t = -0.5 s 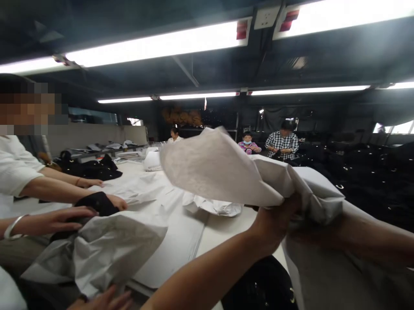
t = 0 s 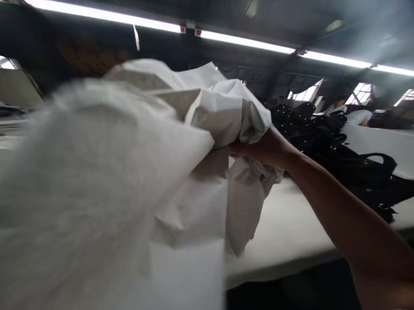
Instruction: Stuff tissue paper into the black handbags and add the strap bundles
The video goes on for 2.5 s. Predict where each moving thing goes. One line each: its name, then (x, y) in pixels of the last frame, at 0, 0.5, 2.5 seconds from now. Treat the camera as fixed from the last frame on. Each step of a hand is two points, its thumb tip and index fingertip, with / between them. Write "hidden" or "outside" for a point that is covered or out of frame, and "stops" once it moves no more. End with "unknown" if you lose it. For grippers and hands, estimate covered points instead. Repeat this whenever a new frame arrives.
black handbag with gold rings: (204, 229) (208, 226) (188, 217)
white tissue paper sheet: (276, 130) (328, 119) hidden

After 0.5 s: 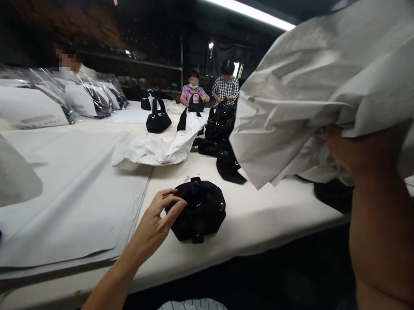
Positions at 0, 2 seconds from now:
black handbag with gold rings: (198, 211) (175, 203)
left hand: (181, 204)/(184, 204) (181, 212)/(175, 201)

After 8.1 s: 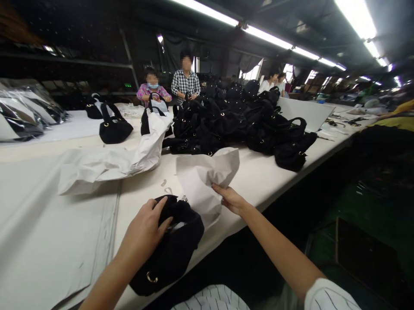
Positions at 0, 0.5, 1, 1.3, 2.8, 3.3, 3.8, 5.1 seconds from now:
black handbag with gold rings: (169, 245) (151, 258) (152, 270) (164, 231) (161, 267) (169, 261) (158, 268) (164, 245)
white tissue paper sheet: (204, 181) (173, 203) (171, 189) (183, 166) (139, 245) hidden hidden hidden
left hand: (171, 214)/(169, 198) (149, 209)/(164, 195) (152, 213)/(162, 206) (135, 205)/(132, 206) (129, 221)/(139, 210) (160, 217)/(166, 206) (121, 224)/(130, 211) (90, 240)/(103, 227)
right hand: (212, 185)/(210, 184) (170, 200)/(168, 195) (186, 177)/(184, 170) (195, 171)/(195, 159) (169, 238)/(149, 240) unknown

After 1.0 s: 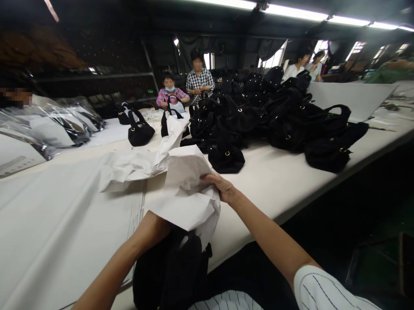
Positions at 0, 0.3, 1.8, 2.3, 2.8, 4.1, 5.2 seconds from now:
black handbag with gold rings: (171, 271) (182, 233) (178, 273) (187, 266) (177, 272) (182, 249) (197, 220)
white tissue paper sheet: (188, 191) (198, 169) (157, 248) hidden hidden hidden hidden
left hand: (170, 215)/(180, 208) (155, 206)/(153, 207) (150, 222)/(159, 212) (177, 221)/(183, 210) (143, 225)/(150, 212) (118, 238)/(128, 226) (189, 221)/(195, 210)
right hand: (201, 180)/(199, 172) (211, 174)/(210, 161) (185, 244)/(166, 245) unknown

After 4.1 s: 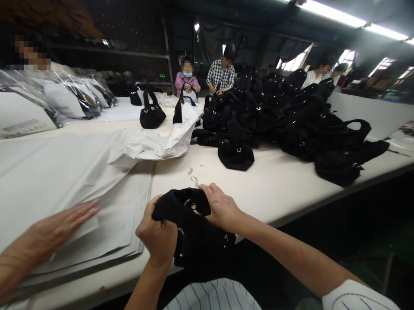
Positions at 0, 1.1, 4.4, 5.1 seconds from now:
black handbag with gold rings: (194, 231) (217, 205) (217, 224) (221, 215)
left hand: (137, 210)/(146, 201) (208, 206)/(215, 197) (215, 232)/(209, 216) (205, 223)/(193, 211)

